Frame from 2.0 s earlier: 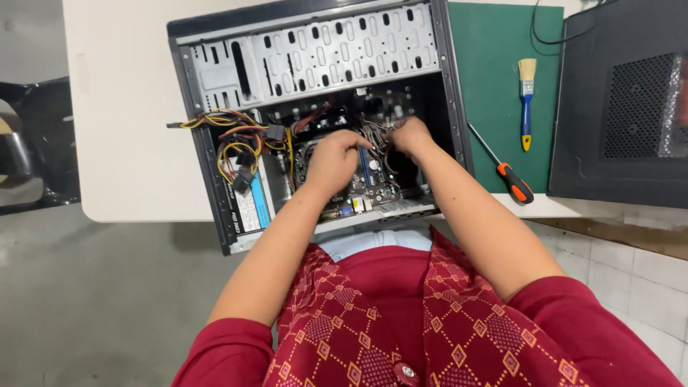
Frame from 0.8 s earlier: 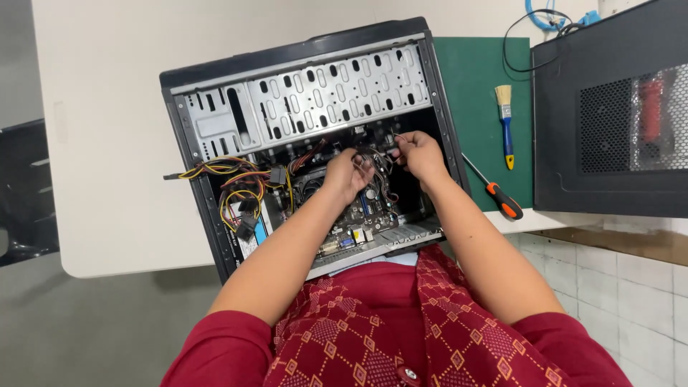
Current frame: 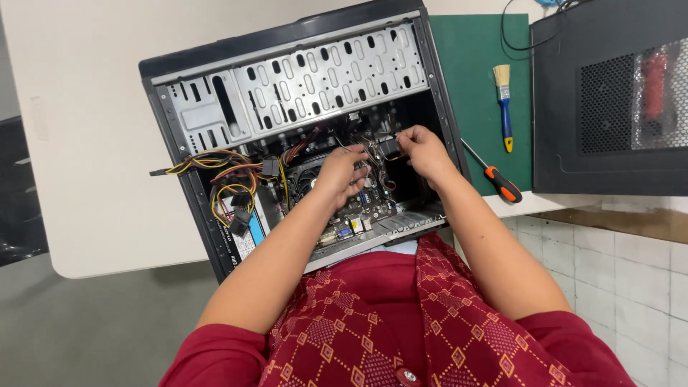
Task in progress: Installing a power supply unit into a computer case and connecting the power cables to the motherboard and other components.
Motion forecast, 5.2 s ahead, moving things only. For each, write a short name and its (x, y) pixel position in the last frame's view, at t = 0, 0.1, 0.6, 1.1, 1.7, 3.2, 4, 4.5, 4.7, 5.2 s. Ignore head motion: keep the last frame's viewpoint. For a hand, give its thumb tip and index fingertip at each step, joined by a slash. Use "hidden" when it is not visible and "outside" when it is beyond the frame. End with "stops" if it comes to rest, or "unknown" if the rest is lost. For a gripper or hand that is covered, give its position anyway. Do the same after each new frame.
left hand: (365, 156)/(361, 150) (360, 163)/(365, 159) (333, 166)/(326, 156) (374, 181)/(374, 179) (365, 193)/(358, 195) (357, 194)/(342, 194) (356, 189)/(343, 191) (356, 188)/(345, 189) (356, 188)/(345, 190) (349, 189)/(346, 194)
right hand: (401, 137)/(397, 141) (403, 136)/(397, 140) (400, 138)/(396, 140) (387, 143)/(387, 143) (381, 129)/(385, 127) (391, 132)/(389, 134) (389, 149)/(388, 152) stops

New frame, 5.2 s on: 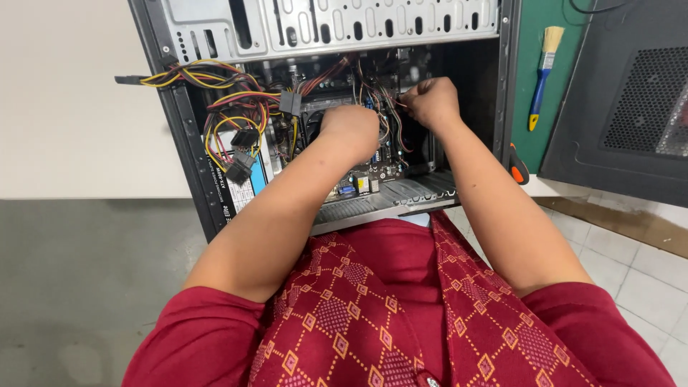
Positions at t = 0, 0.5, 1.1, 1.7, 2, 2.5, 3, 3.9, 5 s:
thin multicolored front-panel wire bundle: (388, 110) (402, 111) (403, 112) (385, 105) (386, 105) (399, 106) (397, 106) (392, 105) (409, 106)
left hand: (362, 139)/(357, 144) (395, 125)/(397, 128) (394, 130)/(418, 95) (358, 104)/(355, 100) (367, 99)/(359, 103) (392, 149)/(388, 151) (377, 151)/(374, 149) (368, 149)/(362, 150) (408, 103)/(412, 100)
right hand: (406, 97)/(406, 102) (405, 98)/(408, 101) (401, 124)/(410, 121) (395, 115)/(393, 118) (387, 129)/(387, 121) (438, 86)/(437, 76) (440, 78)/(434, 79) (411, 92)/(413, 93) (417, 101)/(414, 104)

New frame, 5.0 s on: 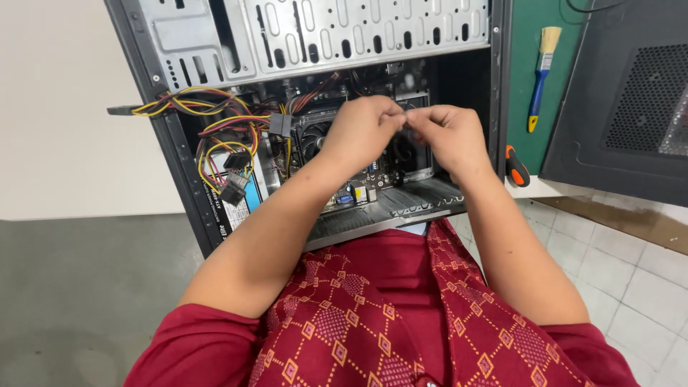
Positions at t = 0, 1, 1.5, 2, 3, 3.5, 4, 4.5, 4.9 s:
thin multicolored front-panel wire bundle: (401, 120) (383, 110) (383, 110) (384, 111) (382, 109) (383, 107) (382, 107) (380, 100) (387, 111)
left hand: (399, 119)/(403, 115) (403, 184)/(400, 141) (384, 184)/(392, 147) (378, 188)/(387, 148) (375, 186)/(384, 148) (378, 169)/(377, 153) (386, 175)/(376, 154) (380, 155)/(397, 111) (374, 151)/(382, 122)
right hand: (409, 114)/(406, 117) (403, 97)/(413, 101) (402, 97)/(411, 99) (404, 106)/(414, 105) (402, 96)/(410, 98) (398, 99)/(406, 94) (402, 108)/(407, 105) (401, 97)/(413, 91) (403, 102)/(405, 99)

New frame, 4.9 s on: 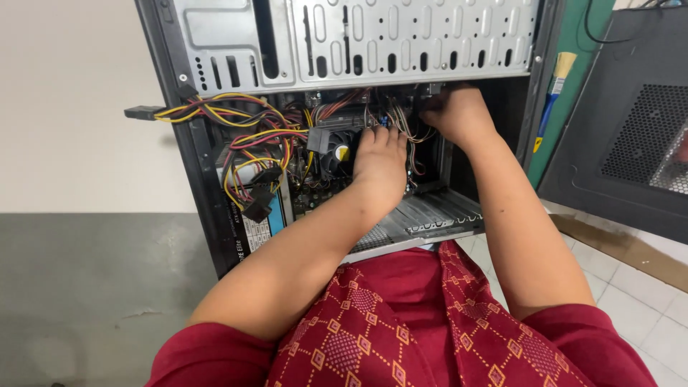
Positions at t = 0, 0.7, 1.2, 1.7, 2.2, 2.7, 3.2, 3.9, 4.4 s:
open black computer case: (346, 105) (353, 105) (354, 103) (354, 109) (356, 110) (356, 110) (357, 113) (362, 116) (354, 111)
thin multicolored front-panel wire bundle: (406, 123) (400, 115) (402, 113) (404, 117) (403, 118) (408, 124) (404, 119) (405, 119) (425, 117)
left hand: (394, 165)/(403, 135) (390, 166)/(401, 139) (388, 166)/(403, 139) (388, 163)/(403, 138) (389, 164)/(402, 141) (392, 165)/(401, 140) (392, 165)/(401, 141) (404, 171)/(404, 140) (405, 142)/(411, 131)
right hand: (424, 116)/(426, 112) (411, 113)/(428, 106) (416, 112)/(431, 98) (411, 110)/(432, 91) (410, 108)/(426, 97) (431, 121)/(435, 117) (423, 111)/(428, 109) (424, 121)/(426, 117) (432, 113)/(433, 108)

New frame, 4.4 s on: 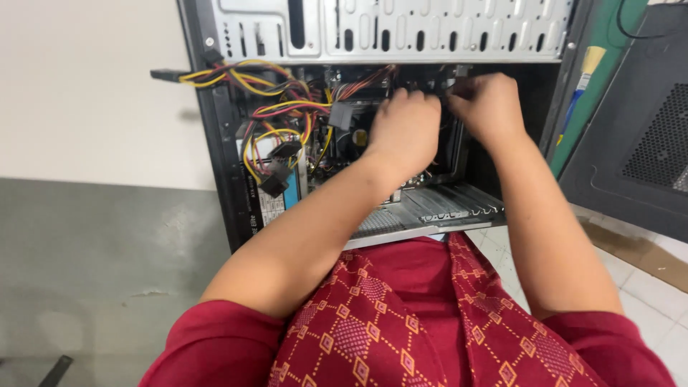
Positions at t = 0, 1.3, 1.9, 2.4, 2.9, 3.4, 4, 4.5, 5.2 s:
open black computer case: (372, 90) (379, 88) (367, 89) (362, 88) (363, 84) (389, 84) (395, 88) stops
yellow, red and black power cable bundle: (273, 118) (273, 118) (273, 118) (273, 118) (273, 118) (273, 118) (273, 118) (260, 130) (345, 128)
thin multicolored front-panel wire bundle: (443, 101) (535, 99) (537, 97) (535, 99) (534, 100) (510, 112) (522, 117) outside outside
left hand: (421, 125)/(428, 114) (442, 112)/(435, 120) (445, 107)/(437, 113) (442, 103)/(437, 110) (444, 126)/(438, 106) (437, 106)/(436, 109) (444, 135)/(455, 119) (238, 111)/(223, 100) (479, 194)/(468, 156)
right hand: (451, 97)/(451, 93) (492, 111)/(498, 116) (480, 113)/(486, 115) (474, 115)/(479, 116) (478, 118)/(482, 118) (510, 112)/(509, 110) (636, 134)/(654, 119) (452, 164)/(448, 150) (399, 188)/(413, 121)

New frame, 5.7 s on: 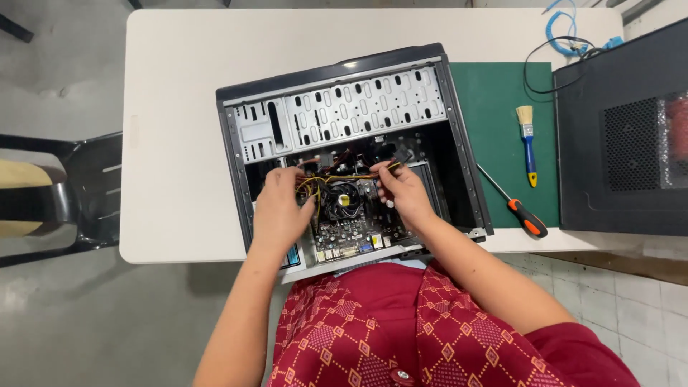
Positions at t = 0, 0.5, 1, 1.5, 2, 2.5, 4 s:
yellow, red and black power cable bundle: (328, 178) (326, 173) (331, 186) (342, 186) (336, 181) (353, 186) (316, 184)
left hand: (310, 201)/(302, 173) (282, 187)/(286, 169) (283, 223)/(278, 207) (350, 204)/(340, 216) (330, 178)/(333, 176) (368, 212)/(380, 198) (375, 176)/(372, 181)
right hand: (381, 169)/(372, 169) (398, 155)/(382, 159) (406, 157)/(399, 158) (402, 160)/(391, 157) (353, 227)/(351, 228) (378, 199)/(352, 187) (387, 224)/(377, 210)

